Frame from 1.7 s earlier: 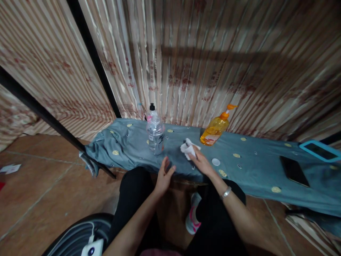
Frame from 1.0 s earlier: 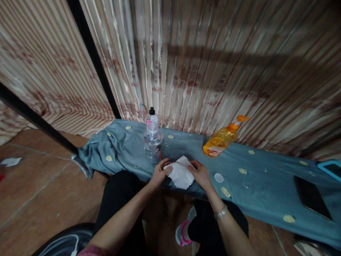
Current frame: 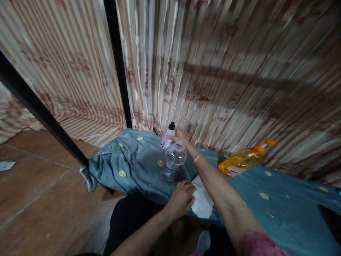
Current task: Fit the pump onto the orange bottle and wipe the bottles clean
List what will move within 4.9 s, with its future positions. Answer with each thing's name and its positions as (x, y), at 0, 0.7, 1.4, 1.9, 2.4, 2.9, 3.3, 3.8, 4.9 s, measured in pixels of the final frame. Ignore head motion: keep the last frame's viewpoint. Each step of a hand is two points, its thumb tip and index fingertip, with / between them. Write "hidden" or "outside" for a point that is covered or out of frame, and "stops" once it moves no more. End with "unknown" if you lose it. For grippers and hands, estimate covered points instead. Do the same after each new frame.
small clear bottle with pink label: (167, 139) (211, 185) (206, 179) (201, 177) (203, 178) stops
black bottle cap: (172, 126) (231, 171) (220, 169) (218, 166) (220, 169) (222, 171) stops
left hand: (194, 199)/(199, 191) (188, 192)/(191, 185) (207, 192)/(200, 175) stops
right hand: (165, 136)/(170, 128) (216, 180)/(221, 173) (214, 172)/(221, 165) (214, 169)/(213, 164) (216, 173)/(223, 166) (220, 174)/(224, 167) (217, 174)/(219, 163) (215, 173)/(220, 165) (218, 172)/(218, 165)

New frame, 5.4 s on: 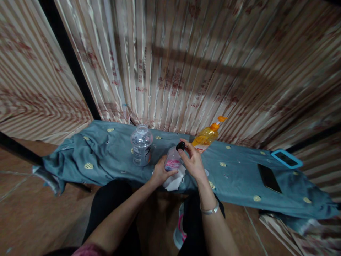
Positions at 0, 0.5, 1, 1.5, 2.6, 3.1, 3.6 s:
black bottle cap: (181, 146) (181, 146) (189, 158) (194, 165) (192, 168) (192, 168) hidden
large clear bottle with orange and white label: (142, 146) (142, 146) (142, 146) (142, 146) (140, 146) (164, 190) (189, 190)
left hand: (177, 171)/(171, 158) (177, 171)/(171, 158) (176, 171)/(170, 157) (175, 173)/(168, 155) (147, 158)/(137, 146) (172, 217)/(165, 185) unknown

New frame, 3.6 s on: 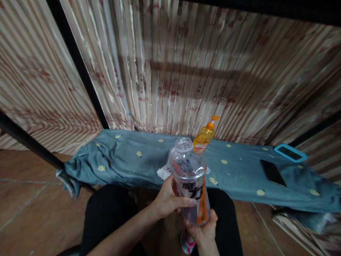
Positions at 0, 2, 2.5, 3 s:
large clear bottle with orange and white label: (190, 182) hidden (206, 184) (209, 187)

